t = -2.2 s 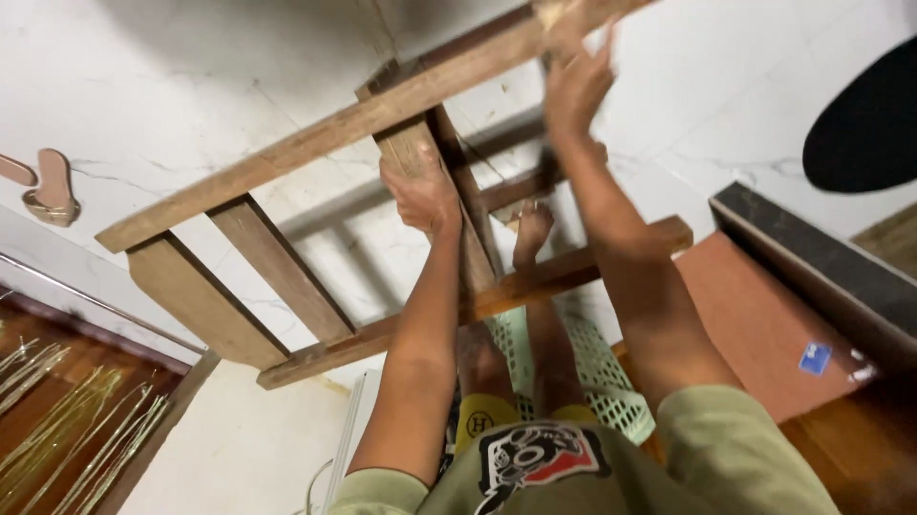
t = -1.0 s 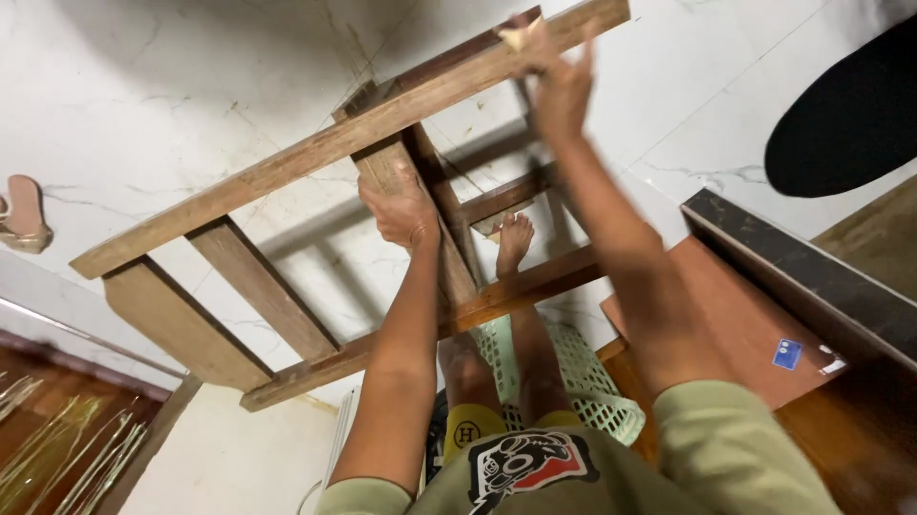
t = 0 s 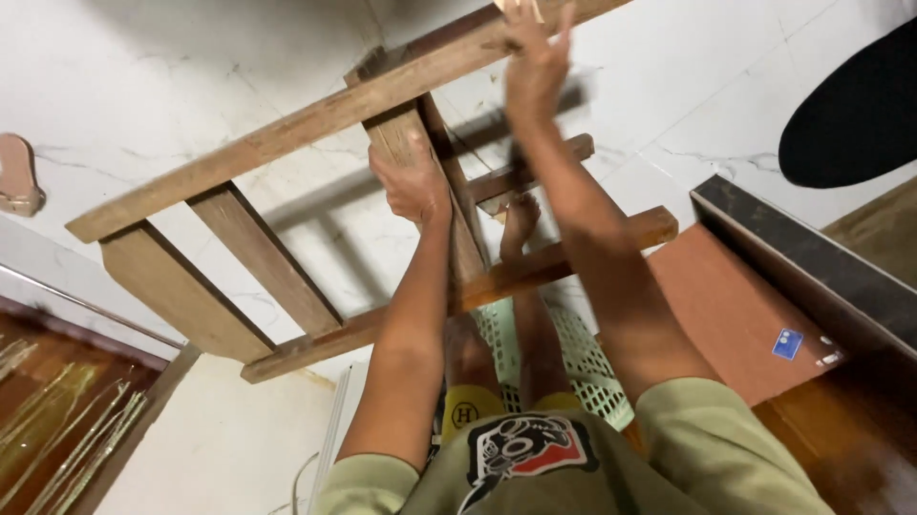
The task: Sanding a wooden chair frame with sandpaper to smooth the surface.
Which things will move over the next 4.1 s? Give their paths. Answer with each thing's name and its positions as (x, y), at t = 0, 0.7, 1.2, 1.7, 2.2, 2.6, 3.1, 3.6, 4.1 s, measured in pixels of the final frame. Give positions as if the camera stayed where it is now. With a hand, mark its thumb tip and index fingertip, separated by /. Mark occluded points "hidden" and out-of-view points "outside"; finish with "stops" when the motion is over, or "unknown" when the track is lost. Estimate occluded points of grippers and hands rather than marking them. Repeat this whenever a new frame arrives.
piece of sandpaper: (519, 9) (501, 21) (630, 22) (538, 27) (517, 23) (497, 20) outside outside (490, 33)
right hand: (533, 45)/(510, 42) (520, 52)/(509, 44) (633, 32)/(619, 21) (561, 47)/(559, 43) (572, 54)/(563, 9) (512, 79)/(507, 27) (554, 54)/(558, 5) (568, 62)/outside (505, 96)/(502, 39)

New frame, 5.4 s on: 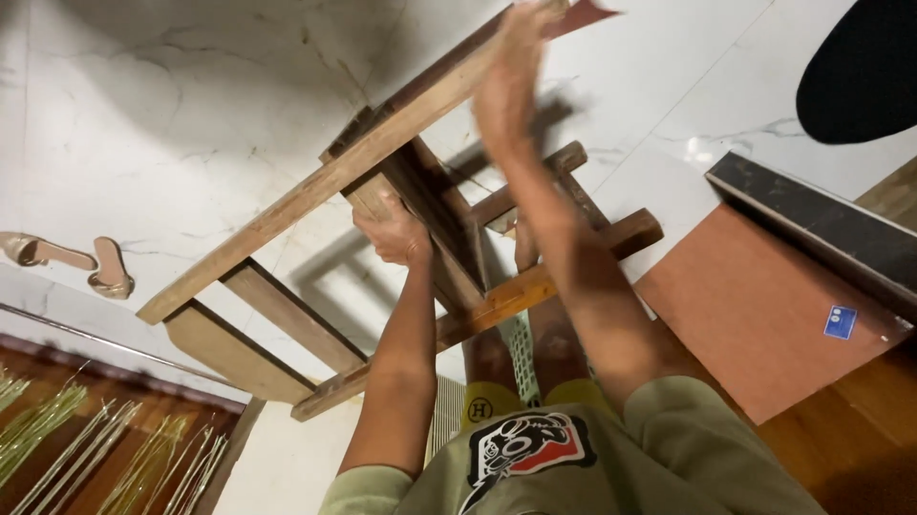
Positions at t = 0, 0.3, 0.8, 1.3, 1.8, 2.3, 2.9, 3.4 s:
piece of sandpaper: (566, 14) (504, 34) (531, 46) (488, 56) (459, 74) (455, 85) (475, 68) (503, 61)
right hand: (524, 101)/(513, 12) (499, 84)/(458, 67) (547, 58)/(569, 34) (512, 79)/(476, 63) (438, 132)/(408, 101) (438, 111)/(438, 89) (471, 79)/(466, 71) (495, 71)/(532, 44)

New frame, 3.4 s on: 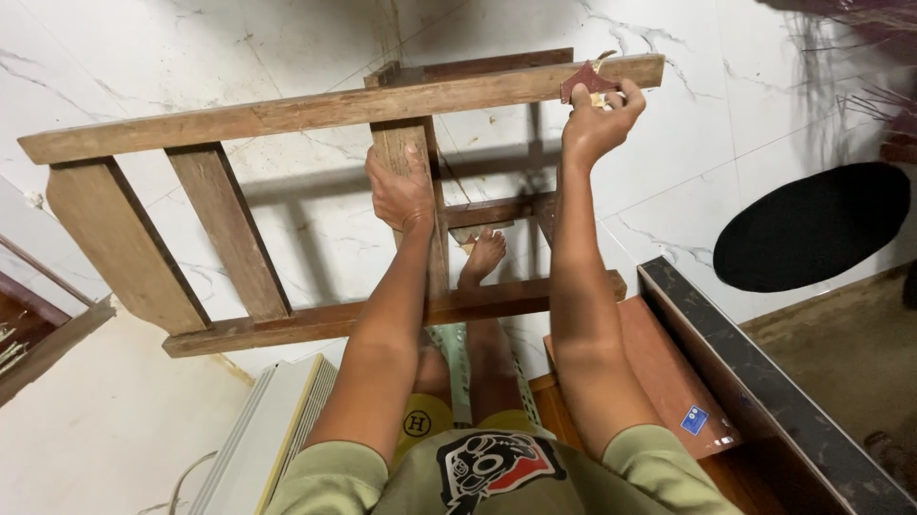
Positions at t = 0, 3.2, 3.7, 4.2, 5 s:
piece of sandpaper: (592, 83) (580, 60) (407, 86) (366, 90) (527, 74)
right hand: (581, 88)/(624, 82) (608, 99)/(600, 61) (416, 117)/(413, 99) (364, 123)/(353, 111) (503, 86)/(506, 69)

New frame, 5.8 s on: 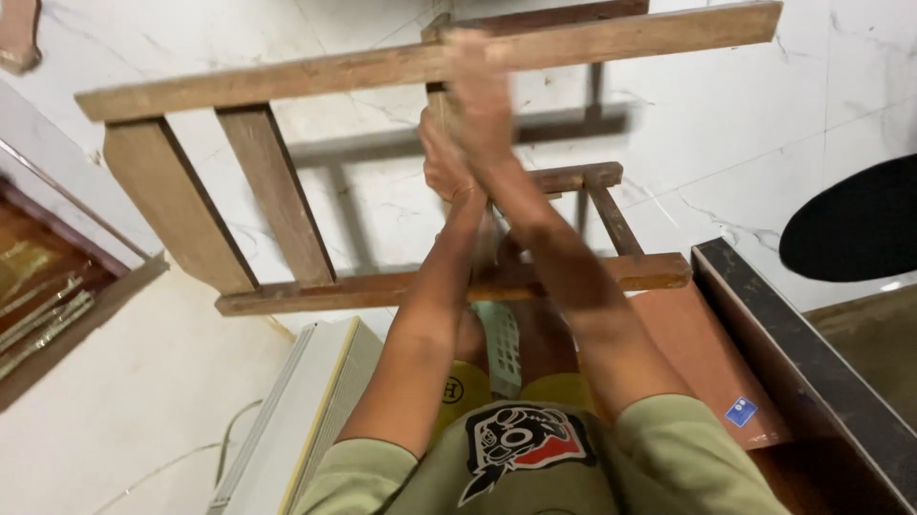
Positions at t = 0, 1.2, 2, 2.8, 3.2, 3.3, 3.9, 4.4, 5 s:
wooden chair: (470, 176) (460, 168) (469, 170) (456, 171) (461, 171) (462, 165) (450, 184) (483, 168) (450, 175)
piece of sandpaper: (466, 40) (424, 47) (328, 62) (388, 44) (309, 79) (402, 54) (443, 59) (227, 102) (221, 99)
left hand: (465, 117)/(430, 110) (483, 205)/(432, 146) (476, 192)/(432, 173) (472, 186)/(444, 157) (474, 196)/(446, 166) (481, 204)/(444, 160) (477, 209)/(430, 153) (501, 188)/(475, 170) (469, 188)/(433, 162)
right hand: (469, 89)/(476, 53) (409, 33)/(403, 29) (335, 104)/(309, 88) (401, 101)/(377, 81) (330, 125)/(302, 103) (394, 106)/(378, 82) (444, 100)/(410, 75) (248, 122)/(222, 109) (242, 123)/(218, 110)

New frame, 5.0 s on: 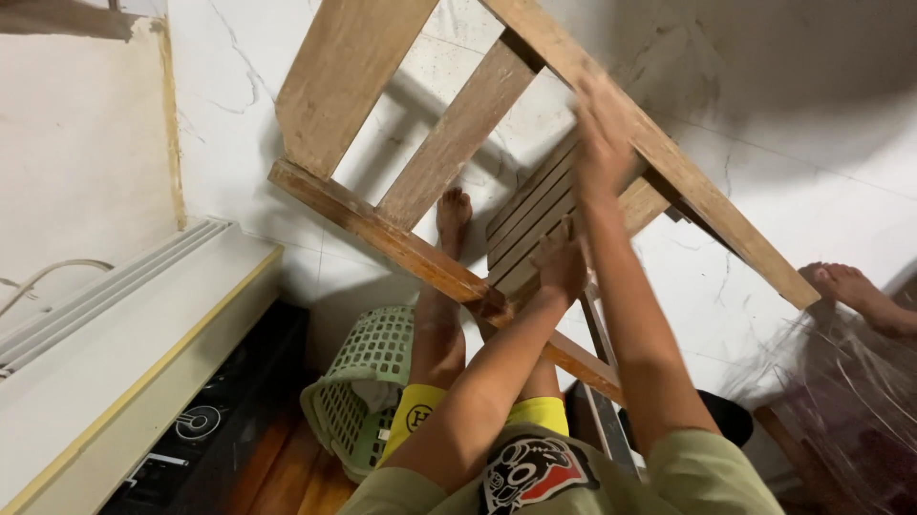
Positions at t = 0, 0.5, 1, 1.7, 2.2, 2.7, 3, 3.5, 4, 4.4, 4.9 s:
wooden chair: (580, 240) (580, 245) (580, 244) (586, 250) (589, 246) (587, 258) (593, 250) (599, 256) (586, 242) (582, 247) (588, 268)
piece of sandpaper: (590, 74) (559, 48) (594, 76) (639, 112) (636, 117) (659, 148) (714, 263) (562, 302) (549, 302) (558, 311) (546, 316)
left hand: (584, 260)/(579, 222) (591, 276)/(580, 222) (578, 274)/(580, 233) (589, 278)/(586, 224) (595, 283)/(585, 230) (583, 273)/(582, 224) (560, 298)/(560, 254) (522, 335)/(529, 303) (476, 300)/(429, 274) (479, 285)/(447, 275) (486, 321)/(418, 304)
right hand: (576, 101)/(575, 76) (564, 83)/(548, 57) (504, 33)/(483, 14) (609, 129)/(606, 119) (618, 145)/(612, 123) (625, 167)/(640, 151) (677, 271)/(710, 257) (554, 306)/(565, 296) (534, 304)/(557, 310) (540, 310)/(548, 303) (502, 320)/(530, 311)

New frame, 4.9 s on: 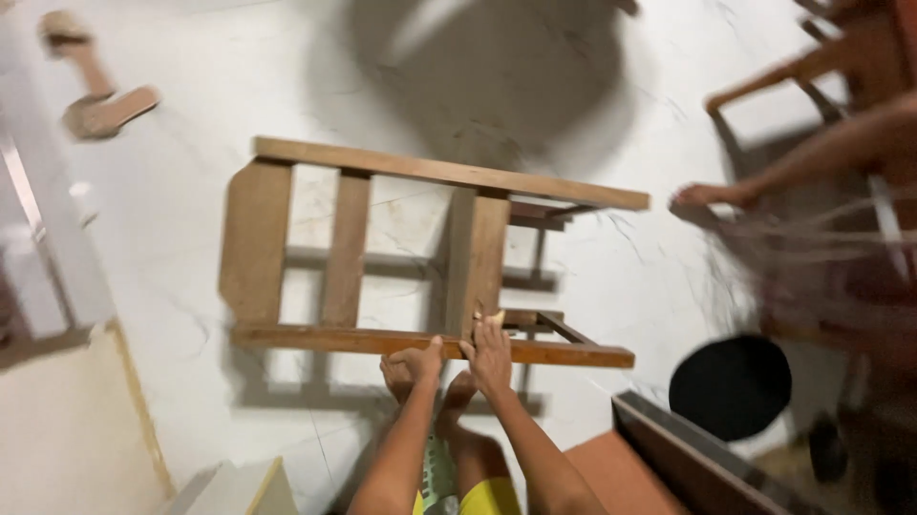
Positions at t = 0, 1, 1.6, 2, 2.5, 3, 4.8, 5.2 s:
piece of sandpaper: (490, 319) (492, 281) (490, 298) (498, 258) (499, 239) (489, 232) hidden hidden
left hand: (436, 335)/(383, 363) (437, 340)/(412, 348) (443, 342)/(404, 348) (448, 339)/(404, 351) (446, 340)/(412, 342) (447, 340)/(420, 334) stops
right hand: (461, 343)/(479, 325) (457, 305)/(477, 269) (467, 323)/(482, 293) (466, 279)/(485, 252) (471, 264)/(481, 243) (466, 262)/(478, 241) (483, 240)/(495, 221) unknown

